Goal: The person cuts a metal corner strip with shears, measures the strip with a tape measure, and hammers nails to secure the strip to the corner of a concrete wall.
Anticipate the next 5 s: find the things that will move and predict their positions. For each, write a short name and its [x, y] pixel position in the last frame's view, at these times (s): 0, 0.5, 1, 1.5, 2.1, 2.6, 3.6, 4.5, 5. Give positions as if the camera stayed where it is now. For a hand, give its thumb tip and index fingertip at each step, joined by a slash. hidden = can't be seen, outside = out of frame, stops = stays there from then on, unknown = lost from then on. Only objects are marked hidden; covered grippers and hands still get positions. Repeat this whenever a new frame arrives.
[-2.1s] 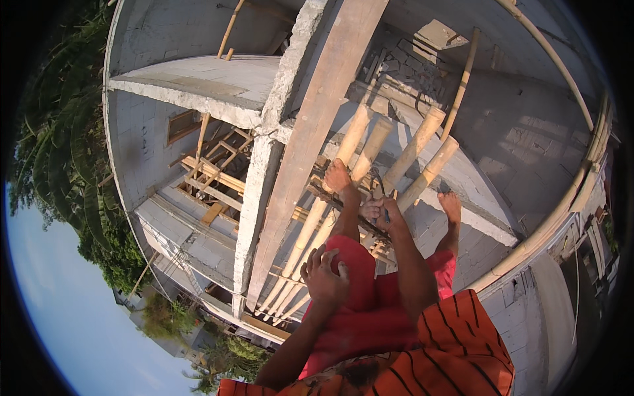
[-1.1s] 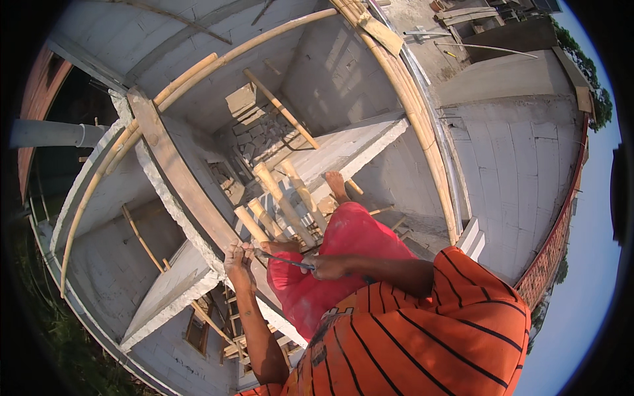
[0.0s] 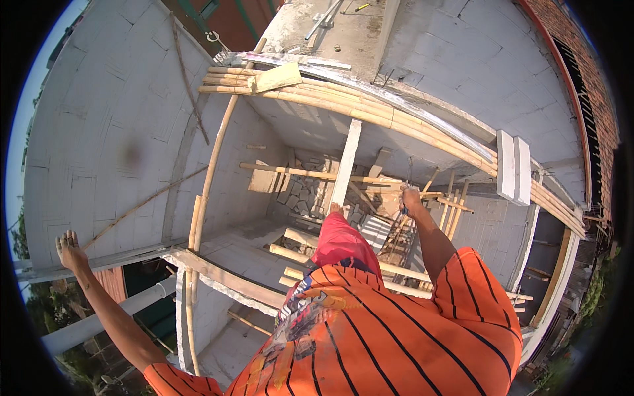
metal pincers: [406, 198] [432, 174] [425, 129] [422, 80] [399, 13] [399, 19] [446, 47] [447, 39] [435, 33]
right hand: [404, 190]/[402, 193] [428, 176]/[426, 177] [420, 133]/[419, 140] [421, 88]/[423, 94] [399, 18]/[403, 24] [395, 18]/[397, 22] [441, 53]/[445, 46] [444, 39]/[442, 38] [432, 30]/[427, 28]

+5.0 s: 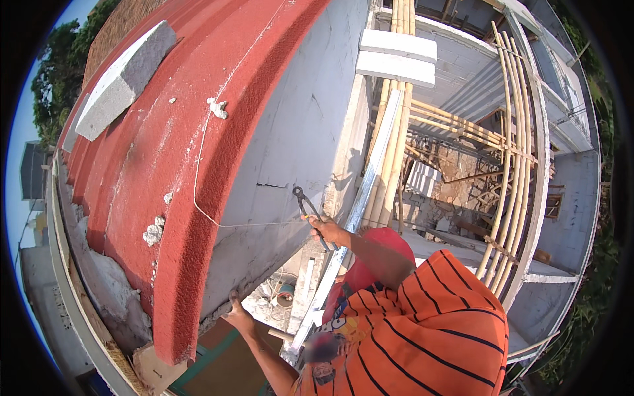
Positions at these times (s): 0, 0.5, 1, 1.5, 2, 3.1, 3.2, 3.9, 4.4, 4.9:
metal pincers: [309, 210] [321, 208] [319, 196] [312, 198] [312, 180] hidden hidden [267, 290] [267, 250] [274, 217]
left hand: [231, 291]/[218, 292] [234, 294]/[216, 291] [238, 298]/[225, 293] [234, 306]/[230, 297] [234, 306]/[232, 297] [252, 279]/[227, 280] [251, 281]/[219, 284] [355, 343]/[350, 340] [338, 363]/[336, 360] [360, 364]/[355, 361]
right hand: [310, 219]/[302, 220] [326, 218]/[320, 213] [333, 201]/[318, 199] [319, 207]/[318, 217] [328, 185]/[337, 187] [348, 232]/[351, 233] [352, 243]/[355, 238] [282, 290]/[275, 284] [277, 245]/[271, 243] [284, 213]/[280, 210]

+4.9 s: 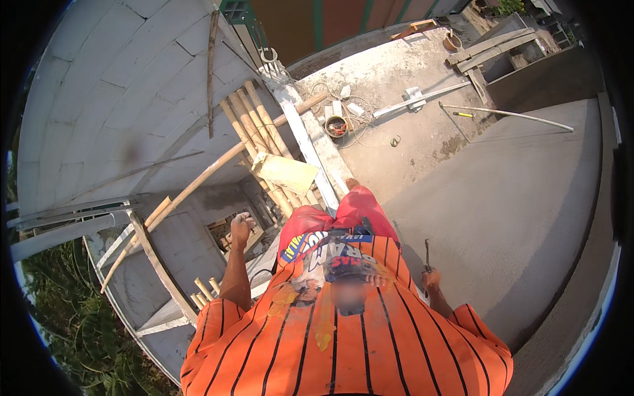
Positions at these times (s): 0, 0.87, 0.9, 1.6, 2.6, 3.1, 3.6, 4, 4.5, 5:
metal pincers: [428, 257] [433, 103] [432, 99] [380, 58] [365, 127] [341, 122] [343, 126] [342, 129] hidden hidden
short metal strip: [342, 179] [342, 179] [341, 179] hidden [336, 196] [341, 200] [340, 197] [340, 192] [339, 173] [373, 154]
left hand: [246, 221]/[251, 215] [278, 240]/[279, 238] [279, 237]/[279, 236] [259, 126]/[256, 120] [350, 199]/[338, 204] [349, 200]/[340, 206] [349, 195]/[341, 202] [348, 191]/[341, 196] [347, 176]/[339, 180] [377, 143]/[374, 138]
right hand: [425, 272]/[427, 267] [437, 115]/[438, 111] [436, 112]/[437, 108] [391, 68]/[391, 62] [371, 132]/[374, 129] [351, 125]/[354, 121] [348, 131]/[351, 126] [347, 132]/[346, 124] [346, 140]/[341, 138] [382, 143]/[376, 137]

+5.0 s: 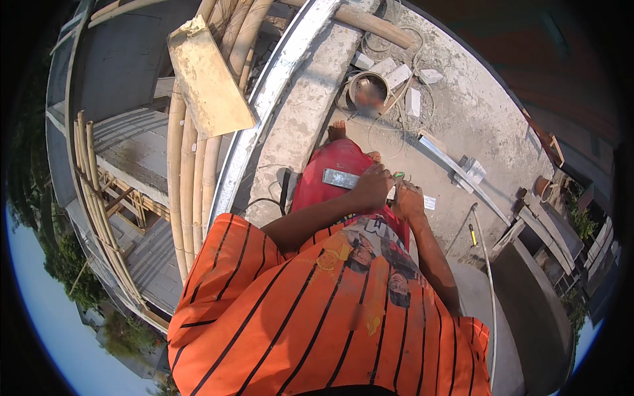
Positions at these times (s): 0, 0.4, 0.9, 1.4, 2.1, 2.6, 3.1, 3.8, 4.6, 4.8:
short metal strip: [362, 185] [398, 194] [455, 237] [503, 226] [574, 241] [578, 256] [562, 263] [523, 246] [507, 226] [511, 222]
long white pipe: [489, 277] [489, 277] [489, 277] [489, 277] [554, 333] [556, 353] [512, 374] [500, 303] hidden hidden
left hand: [383, 192]/[389, 180] [384, 180]/[380, 170] [454, 254]/[451, 250] [519, 211]/[512, 215] [582, 235]/[575, 240] [585, 252]/[578, 256] [564, 262]/[562, 263] [527, 242]/[525, 242] [509, 224]/[508, 224] [513, 221]/[511, 222]
right hand: [389, 196]/[394, 179] [389, 225]/[403, 216] [432, 257]/[441, 247] [487, 309]/[486, 308] [539, 317]/[530, 325] [557, 346]/[554, 347] [523, 361]/[520, 358] [494, 292]/[489, 291] [492, 252]/[491, 256] [492, 254]/[490, 254]

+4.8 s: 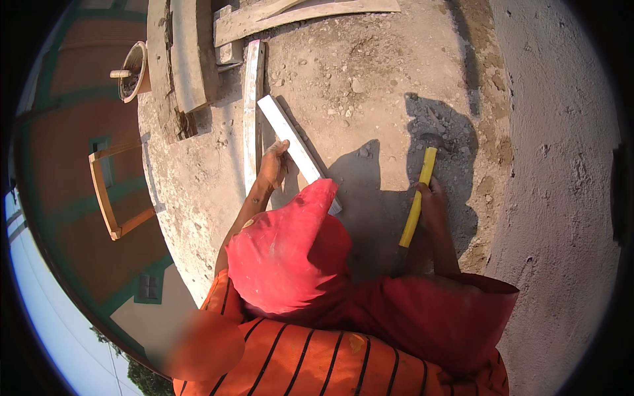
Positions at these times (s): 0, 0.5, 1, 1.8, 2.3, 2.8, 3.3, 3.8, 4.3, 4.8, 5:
short metal strip: [297, 150] [356, 150] [363, 157] [347, 145] stops
yellow-handled hammer: [418, 196] [458, 183] [447, 194] [443, 195] [437, 195] [441, 188] [425, 178] [424, 175] [433, 168] [457, 217] [441, 172]
left hand: [289, 139]/[296, 143] [338, 170]/[342, 164] [349, 164]/[351, 140] [365, 162]/[371, 149] [389, 140]/[394, 135] [389, 122]/[390, 117] [379, 127]/[380, 123] [381, 130]/[382, 128] [383, 136]/[384, 133] stops
right hand: [418, 184]/[421, 177] [456, 166]/[460, 163] [444, 175]/[448, 171] [437, 184]/[440, 171] [423, 209]/[424, 197] [418, 215]/[421, 210] [423, 210]/[425, 203] [429, 210]/[432, 200] [434, 212]/[438, 199] [434, 227]/[437, 216] [435, 218]/[440, 213]

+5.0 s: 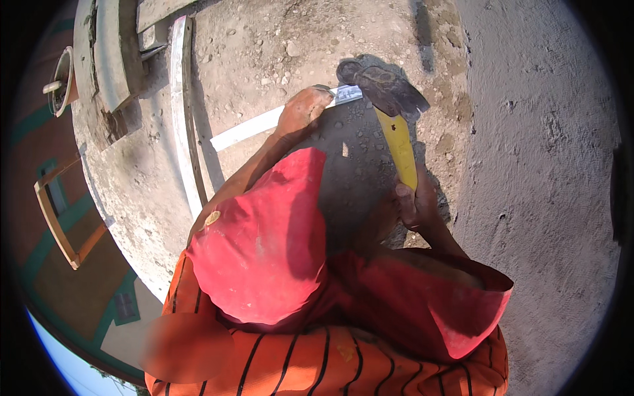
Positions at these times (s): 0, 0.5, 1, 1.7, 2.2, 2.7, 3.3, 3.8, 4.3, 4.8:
short metal strip: [286, 117] [287, 115] [287, 114] [283, 117] [286, 115] [287, 115] [271, 78] hidden hidden hidden
yellow-handled hammer: [396, 134] [444, 177] [414, 137] [383, 147] [371, 141] [371, 143] [490, 135] hidden hidden hidden
left hand: [327, 103]/[328, 99] [328, 99]/[327, 98] [327, 96]/[327, 94] [313, 116]/[313, 94] [311, 114]/[312, 95] [316, 117]/[313, 96] [304, 70]/[291, 42] unknown
right hand: [398, 184]/[402, 179] [403, 195]/[403, 178] [398, 187]/[398, 175] [384, 180]/[391, 171] [381, 174]/[387, 168] [382, 173]/[391, 167] [483, 177]/[472, 175] unknown

